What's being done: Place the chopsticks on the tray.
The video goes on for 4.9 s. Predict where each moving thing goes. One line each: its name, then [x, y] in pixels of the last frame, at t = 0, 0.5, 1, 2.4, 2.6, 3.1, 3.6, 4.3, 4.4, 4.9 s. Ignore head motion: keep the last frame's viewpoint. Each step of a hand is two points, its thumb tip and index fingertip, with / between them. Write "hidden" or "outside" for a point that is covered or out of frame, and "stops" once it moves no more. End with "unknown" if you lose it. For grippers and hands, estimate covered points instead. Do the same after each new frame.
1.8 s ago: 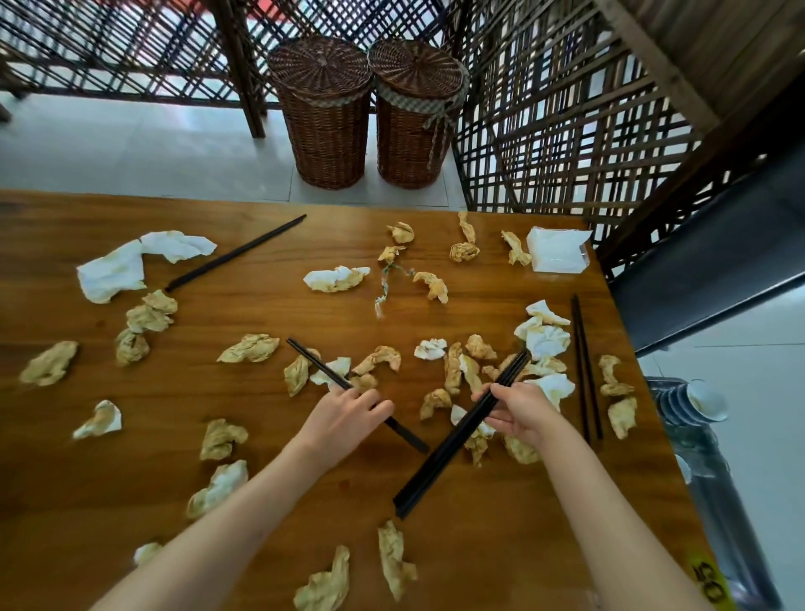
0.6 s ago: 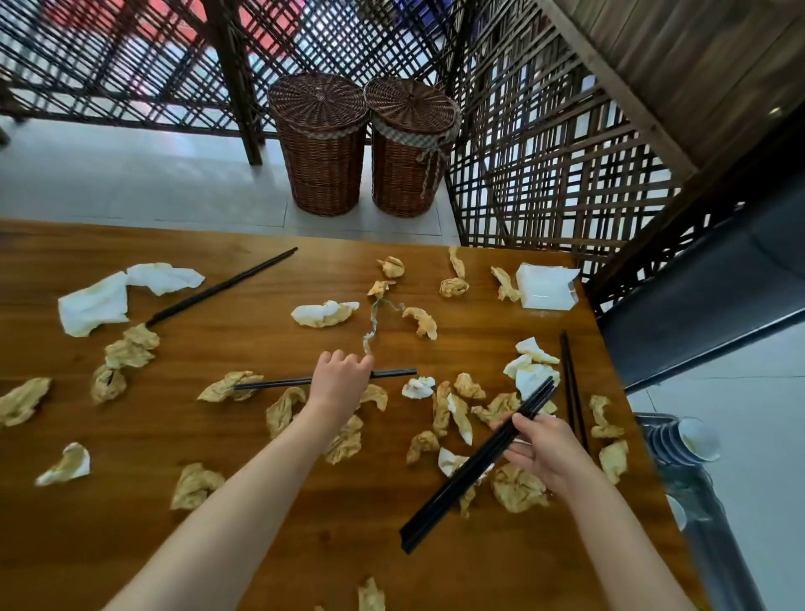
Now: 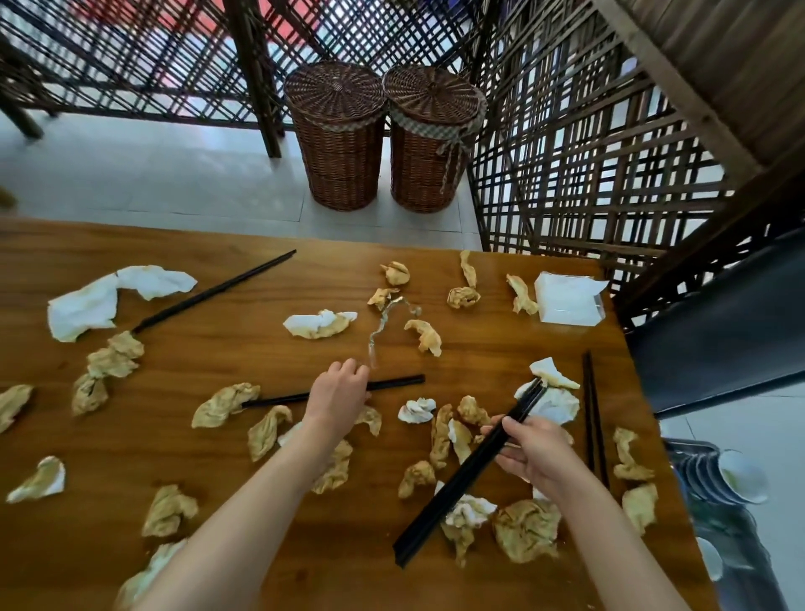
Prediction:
bundle of black chopsticks: [469, 472] [445, 464] [454, 505] [675, 565] [670, 562] [663, 557] [636, 510] [602, 445] [601, 442] [595, 441]
pair of black chopsticks: [333, 392] [338, 393] [355, 383] [557, 446] [552, 445] [558, 433] [530, 418] [496, 381] [489, 379] [480, 371]
pair of black chopsticks: [594, 422] [594, 422] [594, 422] [594, 422] [594, 422] [594, 422] [594, 422] [594, 422] [594, 422] [587, 445]
left hand: [369, 387]/[365, 373] [295, 400]/[296, 394] [301, 398]/[305, 395] [531, 500]/[528, 492] [527, 504]/[521, 495] [536, 492]/[531, 482] [511, 479]/[507, 470] [475, 424]/[476, 418] [465, 421]/[465, 412] [453, 413]/[457, 406]
right hand: [501, 419]/[490, 423] [480, 411]/[468, 414] [499, 455]/[486, 454] [691, 500]/[686, 507] [681, 500]/[678, 506] [676, 494]/[668, 498] [649, 448]/[642, 451] [602, 386]/[599, 393] [600, 380]/[599, 388] [591, 392]/[600, 385]

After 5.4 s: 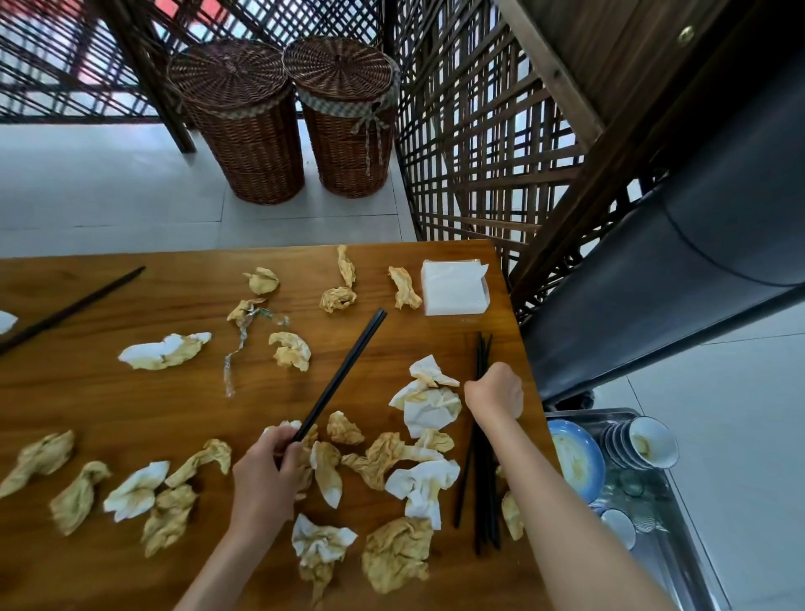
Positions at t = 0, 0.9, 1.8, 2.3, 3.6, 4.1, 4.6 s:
bundle of black chopsticks: [485, 443] [478, 446] [407, 416] [218, 435] [81, 367] [88, 359] [81, 365]
pair of black chopsticks: [331, 389] [305, 421] [159, 451] outside outside stops
pair of black chopsticks: [472, 441] [465, 452] [391, 424] [188, 437] [44, 363] hidden hidden
pair of black chopsticks: [67, 312] [67, 312] [67, 312] [67, 312] [58, 336] [77, 345] [70, 352]
left hand: [295, 442]/[300, 429] [268, 482]/[273, 471] [120, 532]/[131, 523] outside outside outside outside
right hand: [477, 383]/[481, 383] [478, 379]/[480, 391] [388, 346]/[380, 345] [201, 352]/[215, 351] [67, 297]/[95, 317] [87, 308]/[95, 310] [74, 308]/[76, 317]

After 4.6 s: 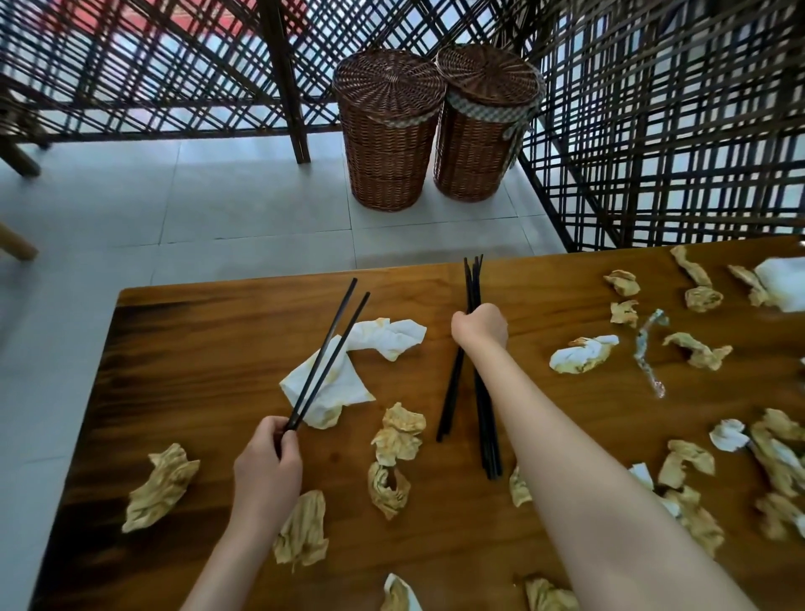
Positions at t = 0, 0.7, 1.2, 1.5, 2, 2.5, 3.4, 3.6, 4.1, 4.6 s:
bundle of black chopsticks: [482, 372] [500, 399] [770, 564] outside outside outside outside outside outside outside
pair of black chopsticks: [321, 367] [342, 386] [506, 464] outside outside outside outside outside outside outside
pair of black chopsticks: [458, 359] [486, 397] [788, 556] hidden hidden hidden hidden hidden hidden hidden
left hand: [291, 427]/[301, 421] [304, 458]/[314, 454] [449, 546]/[454, 535] outside outside outside outside outside outside outside
right hand: [462, 315]/[464, 324] [489, 325]/[483, 333] [756, 458]/[744, 475] outside outside outside outside outside outside outside

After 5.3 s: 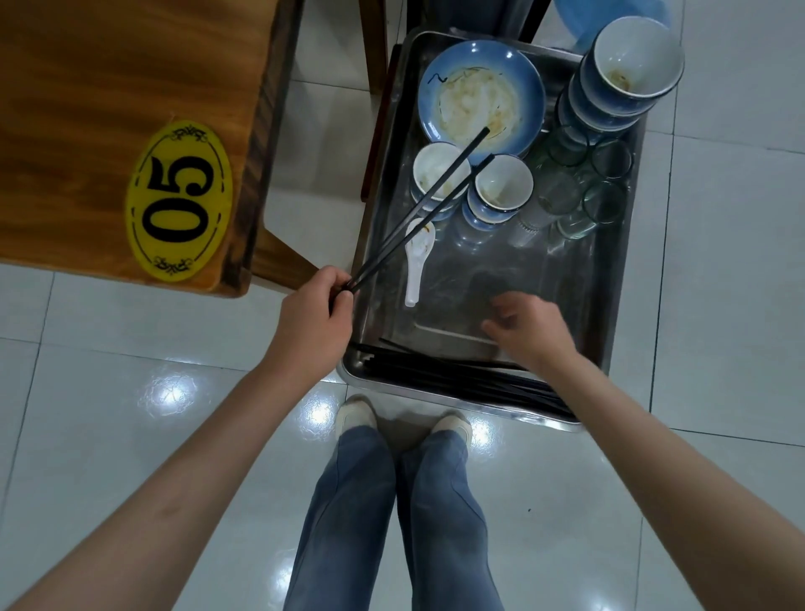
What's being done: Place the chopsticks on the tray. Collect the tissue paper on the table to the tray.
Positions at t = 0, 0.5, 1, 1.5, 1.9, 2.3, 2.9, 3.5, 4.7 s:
pair of black chopsticks: [410, 223] [449, 326] [467, 358] [471, 355] [473, 356] [473, 356] [473, 356] hidden hidden
left hand: [348, 284]/[356, 283] [378, 325]/[388, 322] [410, 354]/[420, 342] [401, 345]/[431, 328] [401, 337]/[431, 318] [403, 320]/[434, 285] unknown
right hand: [483, 320]/[493, 300] [547, 259]/[580, 216] [543, 255]/[572, 210] [518, 267]/[544, 217] [516, 267]/[542, 214] [528, 267]/[560, 194] unknown

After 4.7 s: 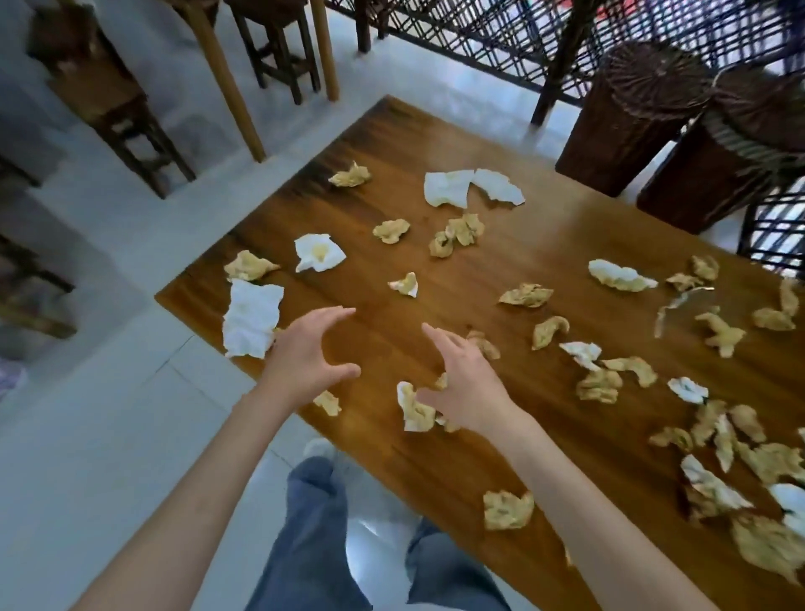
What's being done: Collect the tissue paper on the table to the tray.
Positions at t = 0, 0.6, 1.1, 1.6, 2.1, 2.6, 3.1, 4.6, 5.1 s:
crumpled white and yellow tissue: [464, 382] [464, 382] [472, 375] [446, 384] [404, 356] [398, 343] [395, 337] hidden hidden
crumpled yellow tissue with white edge: [419, 408] [419, 408] [425, 401] [433, 388] [394, 358] [388, 345] [385, 340] [391, 284] [437, 236]
pale yellow crumpled tissue: [327, 403] [327, 403] [327, 403] [327, 403] [319, 393] [278, 337] [298, 332] [334, 234] [372, 187]
large white tissue: [252, 317] [252, 317] [252, 317] [252, 317] [252, 317] [254, 293] [270, 308] [323, 230] hidden
white tissue with yellow stain: [320, 252] [320, 252] [320, 252] [320, 252] [320, 252] [320, 252] [320, 252] [331, 258] [368, 204]
small white and yellow tissue: [405, 285] [405, 285] [405, 285] [405, 285] [405, 285] [405, 285] [405, 285] [416, 273] [458, 225]
left hand: [366, 365]/[353, 304] [340, 364]/[355, 317] [343, 368]/[357, 323] [330, 370]/[340, 326] [310, 393]/[330, 369] [275, 346]/[281, 317] [291, 348]/[301, 319] [328, 250]/[336, 222] [357, 204]/[368, 181]
right hand: [412, 385]/[425, 317] [392, 409]/[450, 369] [417, 410]/[477, 356] [436, 392]/[443, 381] [395, 361]/[400, 350] [386, 349]/[393, 334] [384, 344]/[391, 328] [397, 284]/[404, 268] [441, 236]/[445, 221]

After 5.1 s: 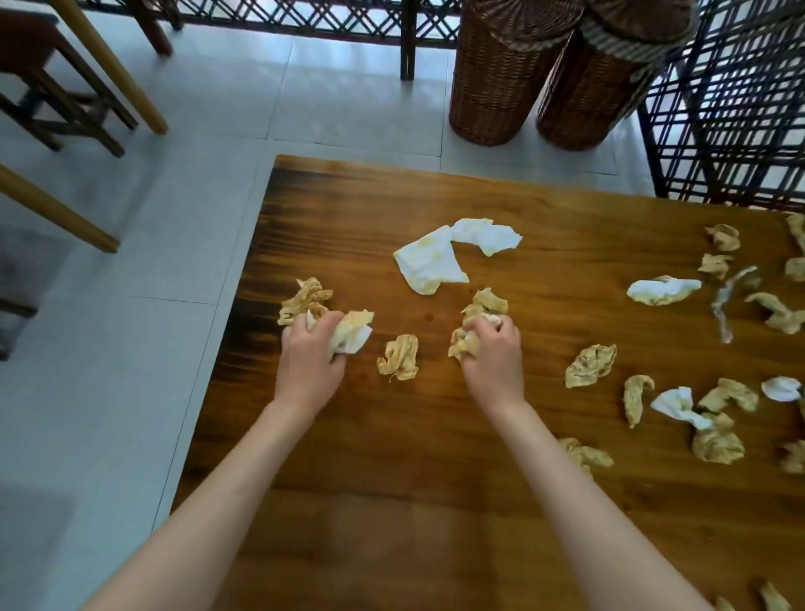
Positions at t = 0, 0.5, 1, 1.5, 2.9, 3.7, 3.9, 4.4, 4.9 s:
crumpled yellow tissue with white edge: [463, 344] [459, 338] [480, 306] [484, 241] [653, 412] [695, 422] [759, 446] outside outside
pale yellow crumpled tissue: [355, 322] [342, 295] [433, 341] [450, 257] [635, 391] [585, 407] [629, 436] outside outside
white tissue with yellow stain: [353, 339] [343, 311] [436, 365] [449, 277] [607, 405] [565, 420] [602, 443] outside outside
small white and yellow tissue: [484, 321] [477, 304] [507, 279] [498, 210] [676, 378] [719, 389] [802, 416] hidden hidden
crumpled yellow tissue: [304, 300] [311, 282] [404, 321] hidden hidden hidden hidden hidden hidden
flat white tissue: [430, 261] [430, 261] [430, 261] [437, 240] [617, 357] [566, 378] [608, 399] outside outside
crumpled white tissue: [487, 236] [487, 236] [487, 236] [469, 227] hidden hidden hidden hidden hidden
crumpled yellow tissue: [590, 365] [590, 365] [590, 365] [590, 365] [608, 344] hidden hidden hidden hidden
small white tissue: [679, 406] [679, 406] [679, 406] [679, 406] hidden [674, 412] [733, 428] outside outside
left hand: [341, 347]/[340, 310] [328, 313]/[330, 283] [410, 362]/[421, 327] [430, 289]/[438, 231] [576, 388]/[621, 339] [554, 428]/[560, 390] [588, 458]/[599, 410] outside outside
right hand: [473, 346]/[466, 323] [474, 344]/[460, 320] [491, 314]/[480, 293] [499, 247]/[481, 207] [644, 424]/[644, 375] [709, 426]/[694, 408] [756, 457]/[756, 422] outside outside

